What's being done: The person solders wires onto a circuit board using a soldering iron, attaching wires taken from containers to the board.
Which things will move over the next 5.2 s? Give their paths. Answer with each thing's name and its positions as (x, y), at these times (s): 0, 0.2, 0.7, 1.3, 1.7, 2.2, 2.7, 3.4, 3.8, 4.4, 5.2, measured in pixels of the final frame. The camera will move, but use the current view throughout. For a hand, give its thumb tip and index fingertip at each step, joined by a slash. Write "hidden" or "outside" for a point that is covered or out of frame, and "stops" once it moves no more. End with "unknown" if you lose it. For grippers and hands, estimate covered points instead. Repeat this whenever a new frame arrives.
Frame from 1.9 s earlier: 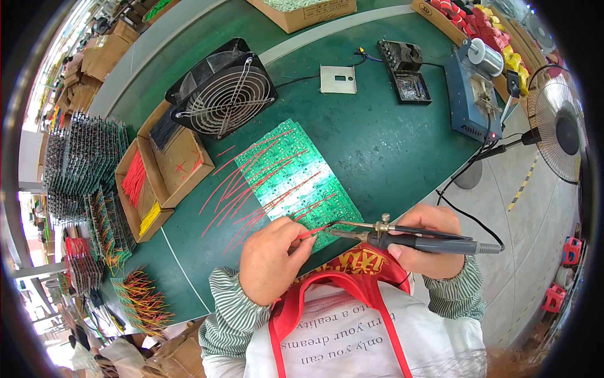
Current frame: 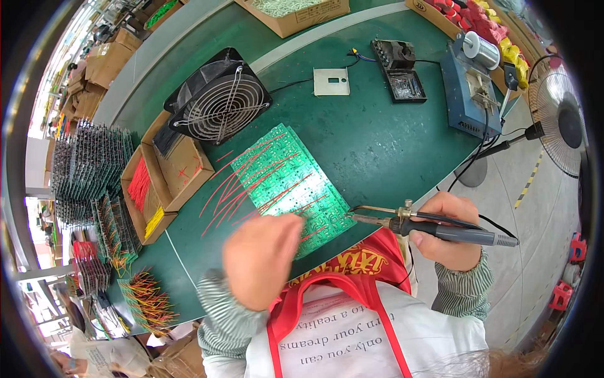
grey soldering iron with solder feeder: (436, 230) (438, 229) (433, 226) (434, 201) (420, 179) (405, 167) (409, 175) (401, 172) (366, 166) (332, 161) (331, 153)
red wire: hidden (321, 226) (325, 224) (311, 239) stops
small bunch of yellow wires: hidden hidden hidden hidden hidden (163, 219) (151, 201) (134, 224) (208, 182) (231, 176) (229, 180)
left hand: (284, 222)/(280, 219) (326, 227)/(320, 225) (327, 229)/(320, 228) (193, 205)/(192, 204) (137, 177)/(132, 172) (166, 219)/(163, 214) (153, 204)/(151, 201) (150, 209)/(150, 210) (207, 185)/(204, 180) (241, 178)/(234, 174) (235, 182)/(230, 176)
right hand: (412, 236)/(421, 224) (415, 233)/(423, 221) (410, 231)/(419, 222) (413, 208)/(419, 195) (399, 184)/(408, 172) (382, 175)/(392, 164) (385, 180)/(393, 169) (373, 180)/(383, 168) (341, 173)/(348, 157) (299, 169)/(307, 157) (304, 162)/(310, 150)

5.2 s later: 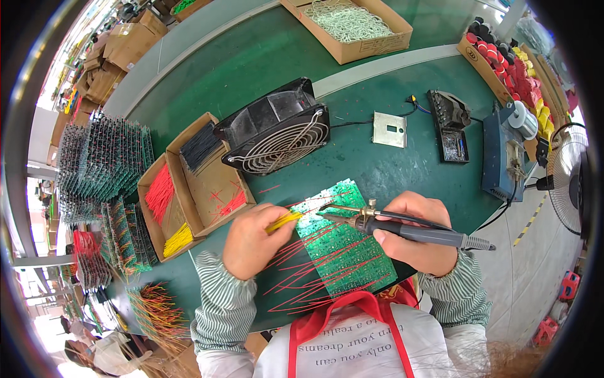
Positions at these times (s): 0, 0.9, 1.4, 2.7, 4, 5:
grey soldering iron with solder feeder: (406, 232) (410, 225) (427, 223) (441, 217) (427, 262) (411, 251)
small bunch of yellow wires: (282, 222) (300, 212) (313, 205) (333, 196) (295, 237) (293, 236)
left hand: (289, 225)/(283, 218) (310, 217)/(303, 211) (317, 210)/(311, 206) (339, 203)/(332, 196) (305, 241)/(296, 234) (308, 243)/(299, 237)
right hand: (380, 235)/(386, 223) (386, 229)/(391, 217) (404, 228)/(409, 214) (418, 219)/(423, 207) (404, 267)/(412, 256) (385, 258)/(392, 245)

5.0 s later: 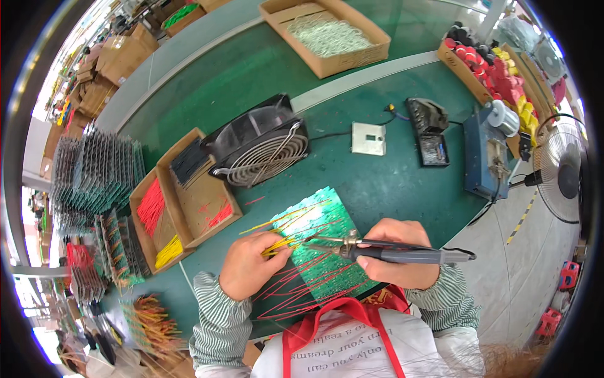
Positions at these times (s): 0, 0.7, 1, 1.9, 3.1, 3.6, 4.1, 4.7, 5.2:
grey soldering iron with solder feeder: (387, 254) (392, 263) (391, 262) (381, 257) (399, 251) (414, 248) (414, 245) (427, 242) (426, 239)
small bunch of yellow wires: (276, 248) (277, 251) (276, 251) (281, 246) (295, 243) (307, 238) (311, 233) (325, 226) (324, 225)
left hand: (290, 253)/(281, 248) (281, 263)/(274, 253) (284, 260)/(278, 255) (292, 255)/(282, 251) (300, 249)/(294, 244) (309, 244)/(302, 238) (316, 241)/(309, 235) (326, 233)/(320, 228) (331, 231)/(323, 226)
right hand: (362, 262)/(368, 249) (370, 274)/(374, 261) (369, 272)/(373, 260) (359, 264)/(365, 252) (375, 255)/(382, 245) (389, 252)/(395, 240) (391, 248)/(396, 237) (406, 245)/(410, 233) (404, 243)/(408, 231)

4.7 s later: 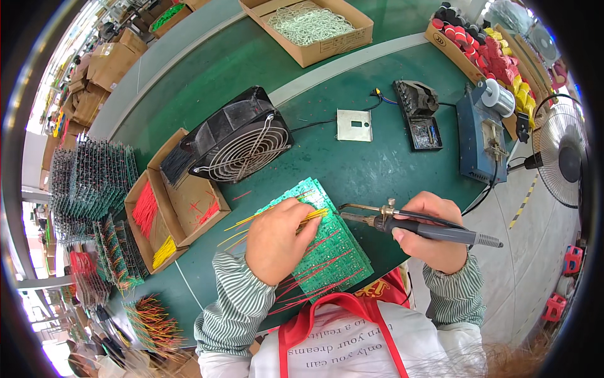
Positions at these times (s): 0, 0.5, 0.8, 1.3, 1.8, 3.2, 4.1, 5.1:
grey soldering iron with solder feeder: (421, 230) (420, 227) (427, 235) (389, 274) (380, 268) (406, 262) (418, 256) (432, 248)
small bunch of yellow wires: (313, 215) (313, 213) (307, 217) (281, 260) (283, 258) (280, 257) (308, 247) (322, 238)
left hand: (315, 222)/(309, 216) (321, 219)/(312, 214) (307, 224)/(300, 218) (287, 268)/(280, 263) (290, 263)/(283, 260) (278, 253)/(272, 251) (315, 248)/(308, 245) (328, 241)/(321, 238)
right hand: (398, 233)/(403, 220) (396, 231)/(401, 218) (404, 239)/(410, 226) (365, 280)/(373, 268) (358, 275)/(363, 263) (382, 265)/(392, 255) (394, 258)/(402, 249) (409, 252)/(416, 242)

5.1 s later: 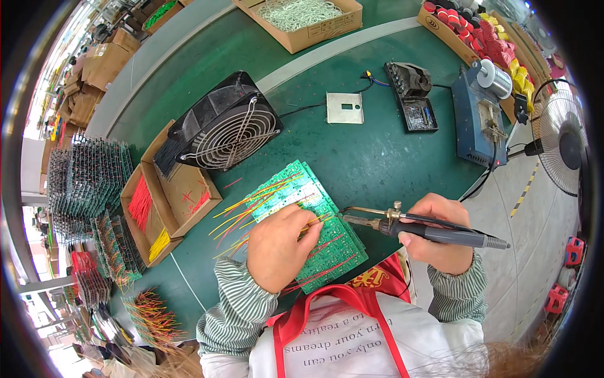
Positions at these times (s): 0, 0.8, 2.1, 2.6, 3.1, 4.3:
grey soldering iron with solder feeder: (428, 232) (389, 274) (402, 266) (415, 260) (422, 252) (426, 252)
small bunch of yellow wires: (312, 223) (286, 266) (305, 258) (290, 263) hidden hidden
small bunch of yellow wires: hidden hidden hidden hidden (171, 236) (142, 211)
left hand: (318, 227)/(311, 223) (291, 271)/(285, 267) (307, 262)/(302, 260) (274, 270)/(272, 266) (170, 231)/(166, 225) (142, 217)/(143, 211)
right hand: (403, 236)/(410, 225) (365, 283)/(372, 273) (379, 273)/(387, 260) (390, 266)/(399, 255) (397, 258)/(405, 244) (401, 256)/(409, 243)

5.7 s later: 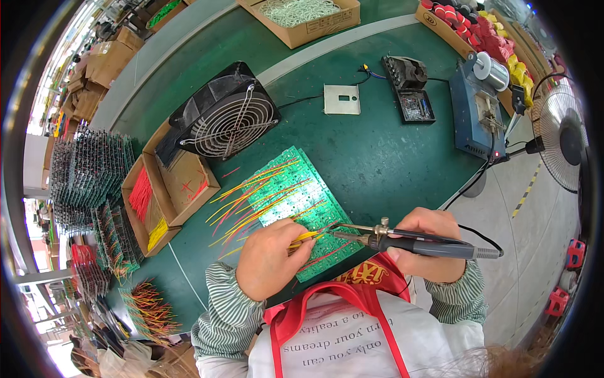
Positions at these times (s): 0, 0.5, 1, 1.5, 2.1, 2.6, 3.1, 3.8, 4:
grey soldering iron with solder feeder: (417, 247) (429, 245) (433, 237) (437, 238) (403, 281) (391, 278) (409, 278) (411, 270) (416, 270)
small bunch of yellow wires: (304, 237) (207, 219) (320, 225) (321, 226) (287, 275) (292, 270) (221, 255) (306, 266) (302, 267)
left hand: (311, 245)/(302, 240) (227, 228)/(221, 225) (327, 232)/(320, 227) (326, 234)/(320, 228) (290, 278)/(286, 274) (298, 276)/(293, 271) (244, 264)/(239, 260) (311, 269)/(305, 265) (304, 271)/(298, 266)
right hand: (393, 251)/(402, 240) (406, 248)/(415, 237) (409, 241)/(415, 230) (414, 242)/(424, 231) (380, 288)/(389, 278) (369, 286)/(374, 276) (385, 282)/(395, 274) (388, 277)/(397, 266) (392, 276)/(401, 265)

